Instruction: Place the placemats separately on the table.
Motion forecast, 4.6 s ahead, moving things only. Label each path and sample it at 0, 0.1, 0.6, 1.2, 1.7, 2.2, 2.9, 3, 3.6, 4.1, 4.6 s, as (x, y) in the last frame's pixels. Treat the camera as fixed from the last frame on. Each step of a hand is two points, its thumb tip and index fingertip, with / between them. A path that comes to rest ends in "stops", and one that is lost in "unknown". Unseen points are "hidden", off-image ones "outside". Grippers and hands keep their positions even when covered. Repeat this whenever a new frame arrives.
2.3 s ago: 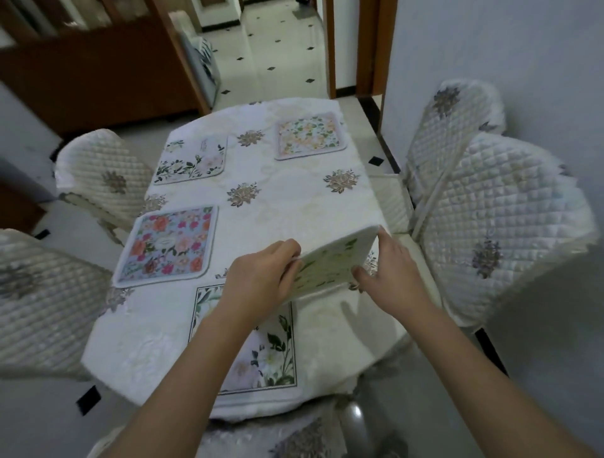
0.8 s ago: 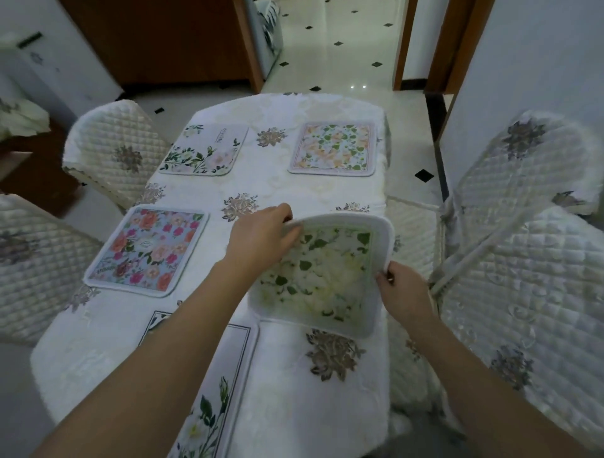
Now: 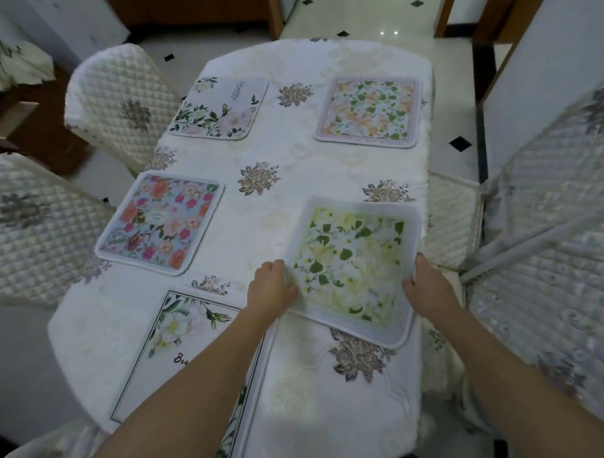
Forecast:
green and yellow floral placemat: (349, 266) (351, 267) (350, 262) (349, 254) stops
left hand: (294, 284)/(282, 265) (289, 284)/(278, 265) (291, 277)/(278, 269) (282, 261)/(280, 262) (282, 263)/(277, 263) (298, 243)/(299, 232) (346, 222)/(350, 203) (345, 216)/(346, 204) (317, 227)/(316, 219) (302, 290)/(303, 271) (294, 311)/(298, 294)
right hand: (406, 277)/(407, 267) (407, 285)/(411, 263) (415, 284)/(417, 259) (412, 277)/(408, 255) (410, 278)/(413, 252) (387, 254)/(391, 233) (355, 221)/(356, 203) (363, 223)/(364, 206) (396, 243)/(401, 225) (388, 307)/(395, 283) (382, 344)/(390, 320)

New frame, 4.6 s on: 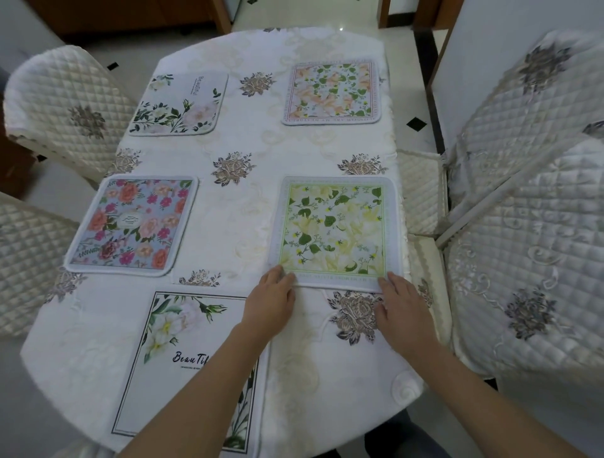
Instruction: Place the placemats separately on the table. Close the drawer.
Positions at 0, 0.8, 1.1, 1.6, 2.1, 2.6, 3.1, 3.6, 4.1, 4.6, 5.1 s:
left hand: (291, 286)/(292, 271) (324, 290)/(325, 279) (322, 282)/(323, 280) (321, 287)/(322, 279) (285, 271)/(282, 267) (302, 210)/(299, 206) (311, 193)/(304, 188) (314, 188)/(299, 178) (384, 62)/(349, 39) (364, 58)/(313, 26) outside
right hand: (380, 303)/(383, 280) (340, 299)/(333, 274) (342, 295)/(333, 274) (349, 298)/(343, 276) (385, 285)/(385, 260) (378, 214)/(384, 193) (374, 197)/(382, 179) (363, 183)/(364, 162) (434, 55)/(435, 15) (418, 37)/outside (64, 273)/(54, 200)

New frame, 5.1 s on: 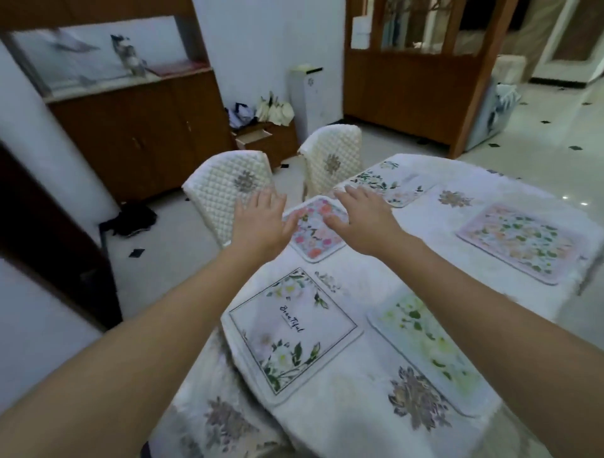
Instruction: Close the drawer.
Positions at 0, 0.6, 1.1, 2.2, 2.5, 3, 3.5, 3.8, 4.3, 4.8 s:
left hand: (295, 210)/(281, 191) (89, 262)/(82, 244) (30, 267)/(18, 250) outside outside (50, 151)/(44, 144) (147, 124)/(153, 116) (177, 126)/(193, 121) (197, 148)/(217, 139) (197, 150)/(218, 145)
right hand: (326, 213)/(337, 189) (112, 262)/(132, 235) (51, 258)/(71, 230) outside (6, 221)/(19, 205) (69, 154)/(81, 143) (154, 133)/(171, 125) (184, 138)/(203, 132) (197, 157)/(217, 153) (182, 168)/(196, 170)

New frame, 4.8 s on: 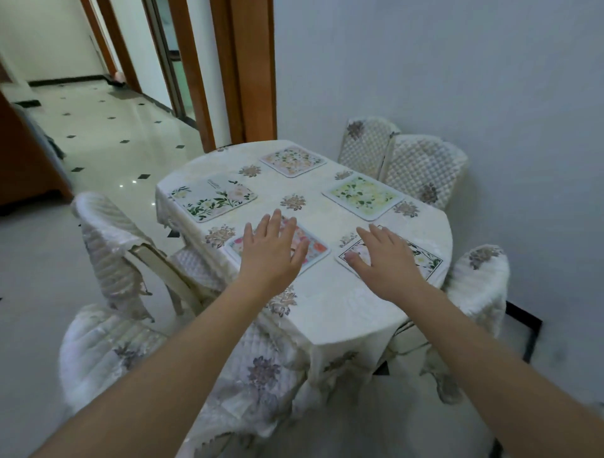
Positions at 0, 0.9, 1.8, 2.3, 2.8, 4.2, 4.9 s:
left hand: (304, 238)/(292, 214) (61, 355)/(29, 328) outside outside outside outside outside
right hand: (349, 251)/(360, 226) (113, 339)/(120, 294) outside outside outside outside outside

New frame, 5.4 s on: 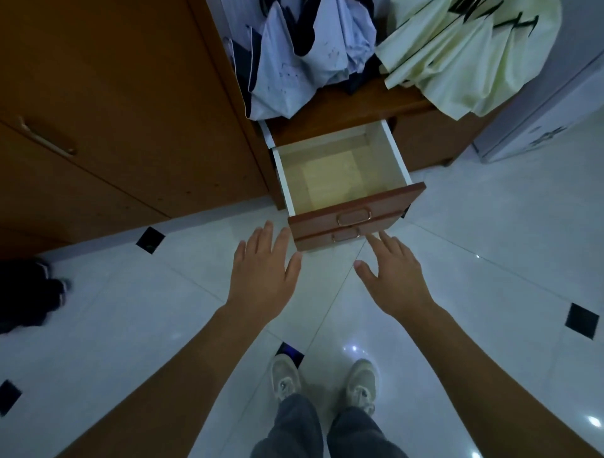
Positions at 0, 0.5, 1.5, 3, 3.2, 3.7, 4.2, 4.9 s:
wooden drawer with metal handle: (348, 187) (348, 187) (347, 193) (328, 149) (327, 150) (325, 154) stops
wooden drawer with metal handle: (345, 234) (345, 234) (345, 234) (345, 234) (345, 234) (345, 234) (345, 234) (337, 212)
left hand: (296, 250)/(285, 223) (296, 243)/(282, 225) (303, 235)/(287, 217) (289, 211)/(276, 192) (288, 210)/(276, 192) (288, 213)/(276, 194) (303, 223)/(293, 204) (310, 227)/(300, 207)
right hand: (357, 258)/(370, 231) (338, 246)/(345, 226) (343, 223)/(345, 220) (322, 157)/(324, 159) (322, 156)/(324, 158) (319, 159)/(322, 156) (324, 219)/(324, 217) (329, 229)/(335, 223)

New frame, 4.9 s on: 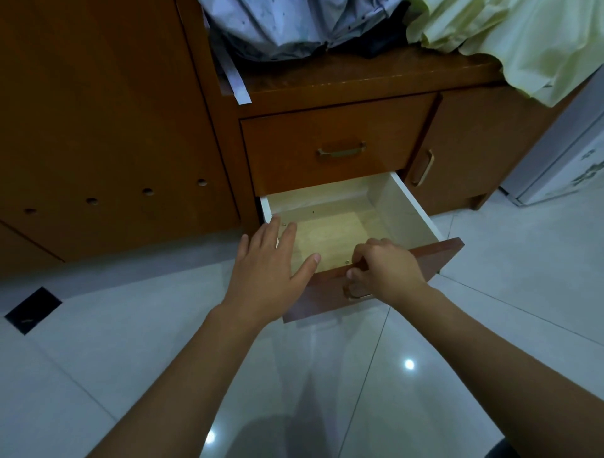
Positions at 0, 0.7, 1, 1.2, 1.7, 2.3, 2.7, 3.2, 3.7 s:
wooden drawer with metal handle: (351, 251) (342, 235) (340, 234) (342, 232) (344, 233) (335, 217) (334, 211) stops
left hand: (314, 251)/(294, 218) (294, 244)/(274, 213) (295, 245)/(276, 217) (304, 242)/(285, 215) (304, 246)/(288, 220) (286, 236)/(268, 213) (283, 234)/(265, 210) (289, 235)/(269, 211) (289, 233)/(269, 208)
right hand: (346, 268)/(355, 260) (337, 239)/(344, 234) (338, 245)/(340, 234) (336, 263)/(337, 264) (339, 263)/(347, 268) (329, 235)/(334, 240) (321, 221)/(328, 225) (320, 216)/(327, 218) (305, 240)/(319, 204)

